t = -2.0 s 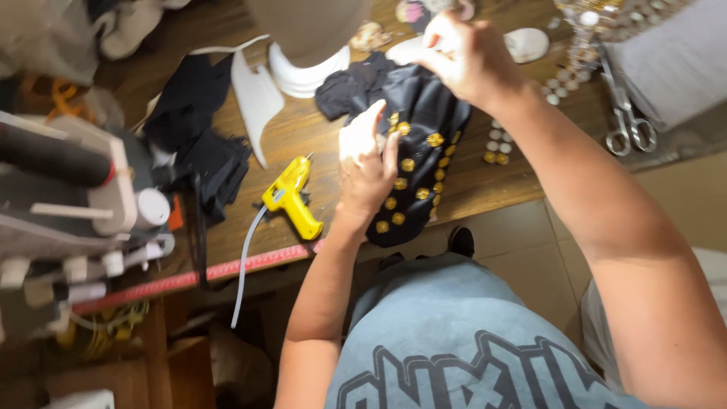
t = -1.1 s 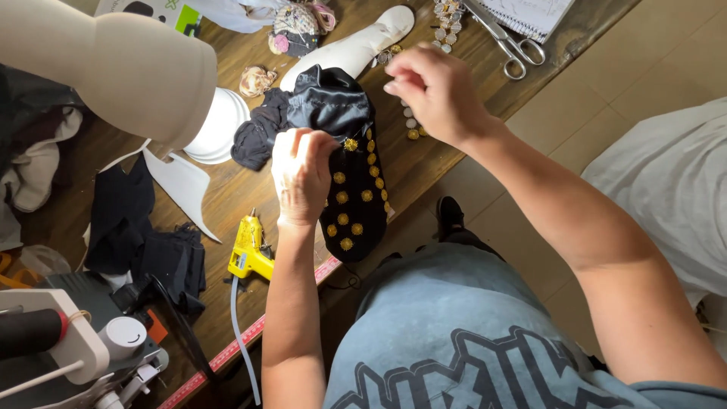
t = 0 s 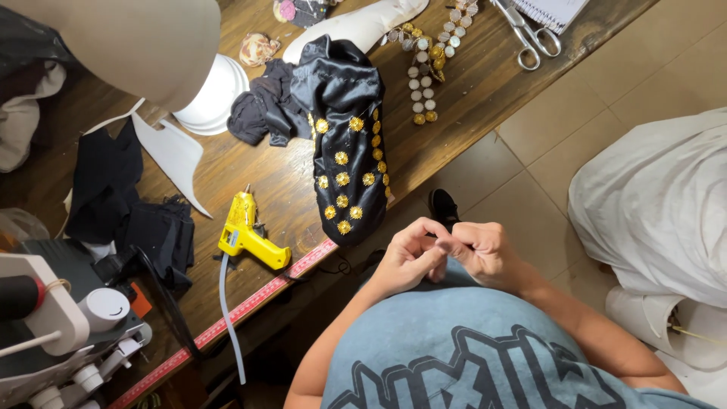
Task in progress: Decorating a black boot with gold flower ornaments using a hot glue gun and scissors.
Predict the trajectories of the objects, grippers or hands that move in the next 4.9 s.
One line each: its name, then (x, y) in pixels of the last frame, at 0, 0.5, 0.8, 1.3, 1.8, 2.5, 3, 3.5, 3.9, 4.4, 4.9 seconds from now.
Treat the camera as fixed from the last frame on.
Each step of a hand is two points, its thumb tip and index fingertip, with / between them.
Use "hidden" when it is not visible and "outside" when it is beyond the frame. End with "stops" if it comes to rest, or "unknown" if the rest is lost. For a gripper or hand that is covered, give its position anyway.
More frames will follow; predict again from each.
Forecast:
black satin boot with gold flower ornaments: (344, 142) (344, 142) (344, 142) (344, 142) (344, 142) (349, 134) (353, 124) (349, 127) (349, 110) (406, 68) hidden
silver metal scissors: (523, 28) (523, 28) (507, 10) outside outside stops
left hand: (443, 251)/(448, 239) (476, 219)/(468, 224) (485, 180)/(479, 187) (476, 176)/(467, 161) (401, 196)/(395, 193) (324, 126)/(329, 126) (324, 91)/(299, 58) (299, 66)/(273, 64) (302, 79)/(279, 66) (609, 36)/outside outside
right hand: (443, 238)/(463, 257) (491, 61)/(506, 45) (509, 35)/(516, 20) outside (379, 45)/(360, 6) (357, 46)/(355, 59) (384, 22)/(374, 37) (378, 63)/(367, 47) (389, 40)/(383, 14) outside/(578, 5) outside

